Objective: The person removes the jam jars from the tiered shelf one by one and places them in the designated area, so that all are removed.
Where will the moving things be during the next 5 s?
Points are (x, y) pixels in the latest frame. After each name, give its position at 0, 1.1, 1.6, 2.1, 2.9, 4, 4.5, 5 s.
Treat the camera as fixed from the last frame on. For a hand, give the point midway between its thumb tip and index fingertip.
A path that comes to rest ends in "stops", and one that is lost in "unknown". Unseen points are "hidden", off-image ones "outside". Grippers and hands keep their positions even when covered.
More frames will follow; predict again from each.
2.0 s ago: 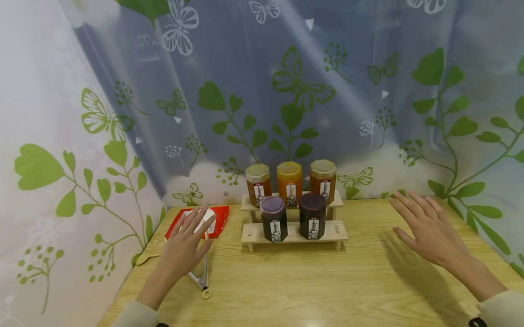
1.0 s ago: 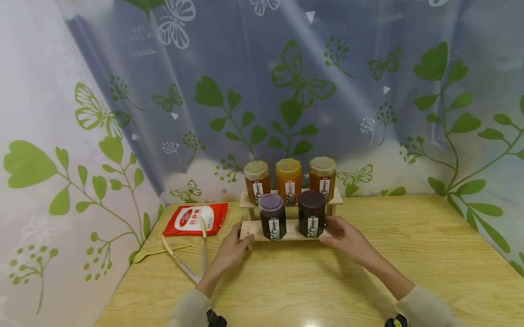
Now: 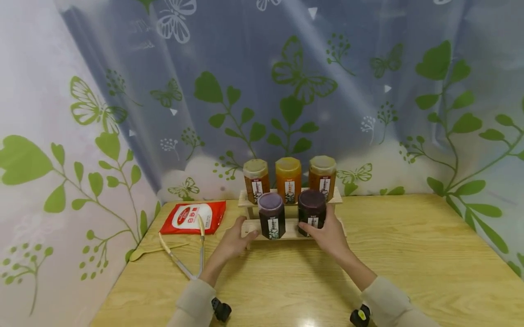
dark jam jar with dark purple lid: (311, 213) (334, 221) (362, 215) (390, 210) (425, 206) (433, 208) stops
right hand: (307, 210) (329, 216) (354, 210) (381, 206) (417, 199) (427, 202) (430, 196) (431, 182)

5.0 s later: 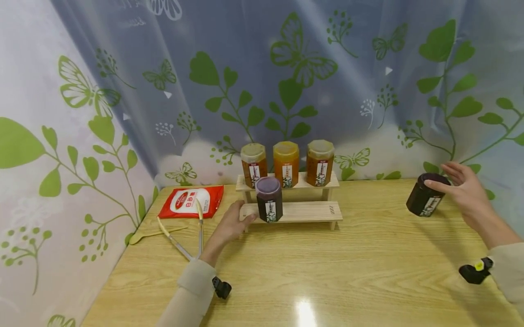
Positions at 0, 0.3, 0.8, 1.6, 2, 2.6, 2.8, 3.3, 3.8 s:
right hand: (428, 168) (411, 166) (378, 172) (334, 190) (317, 191) (289, 196) (281, 197) (269, 195) (267, 193)

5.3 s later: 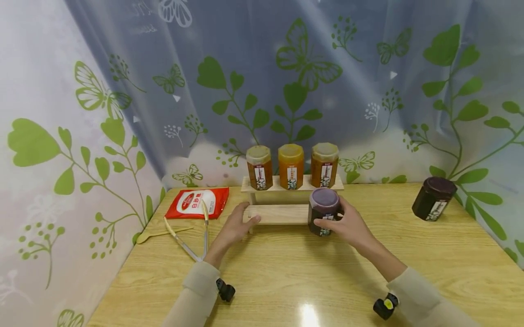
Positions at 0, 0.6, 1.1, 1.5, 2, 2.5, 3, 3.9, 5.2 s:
dark jam jar with light purple lid: (323, 213) (357, 206) (380, 202) (391, 198) (392, 197) stops
right hand: (317, 204) (352, 197) (372, 193) (385, 189) (387, 189) (386, 189) (388, 188) (355, 158) (320, 162)

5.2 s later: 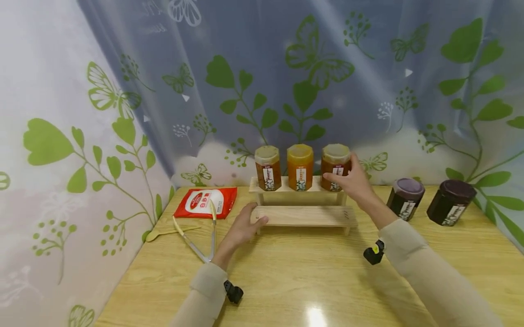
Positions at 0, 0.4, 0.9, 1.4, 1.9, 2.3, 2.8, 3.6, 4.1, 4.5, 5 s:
amber jam jar with pale lid: (335, 167) (341, 173) (349, 176) (370, 185) (394, 209) (422, 226) (454, 235) (471, 232) stops
right hand: (330, 162) (336, 166) (343, 170) (361, 177) (385, 200) (412, 217) (441, 224) (456, 219) (451, 224) (450, 222) (471, 204)

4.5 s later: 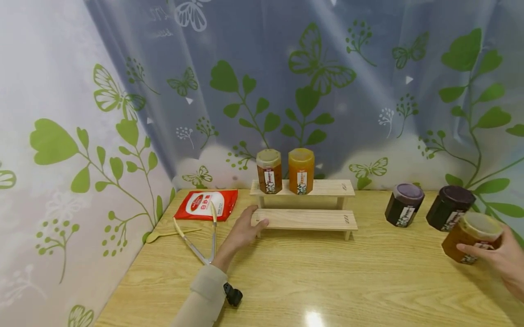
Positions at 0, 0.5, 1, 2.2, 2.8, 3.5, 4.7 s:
orange jam jar with yellow lid: (300, 172) (300, 172) (300, 172) (300, 172) (300, 172) (301, 171) (313, 179)
right hand: (450, 227) (470, 209) (455, 188) (342, 178) (313, 173) (297, 169) (308, 176)

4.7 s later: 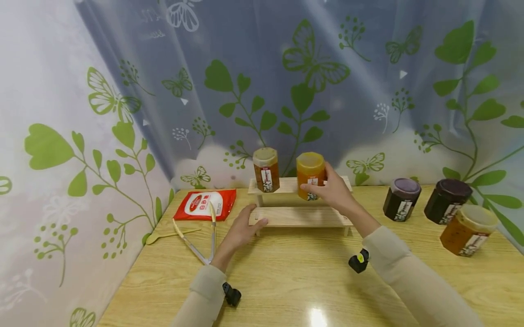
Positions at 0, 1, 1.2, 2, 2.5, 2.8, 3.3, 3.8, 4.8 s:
orange jam jar with yellow lid: (310, 176) (321, 183) (325, 184) (378, 203) (404, 220) (410, 224) stops
right hand: (305, 173) (315, 179) (319, 180) (370, 197) (396, 211) (401, 215) (401, 217) (403, 216) (402, 186)

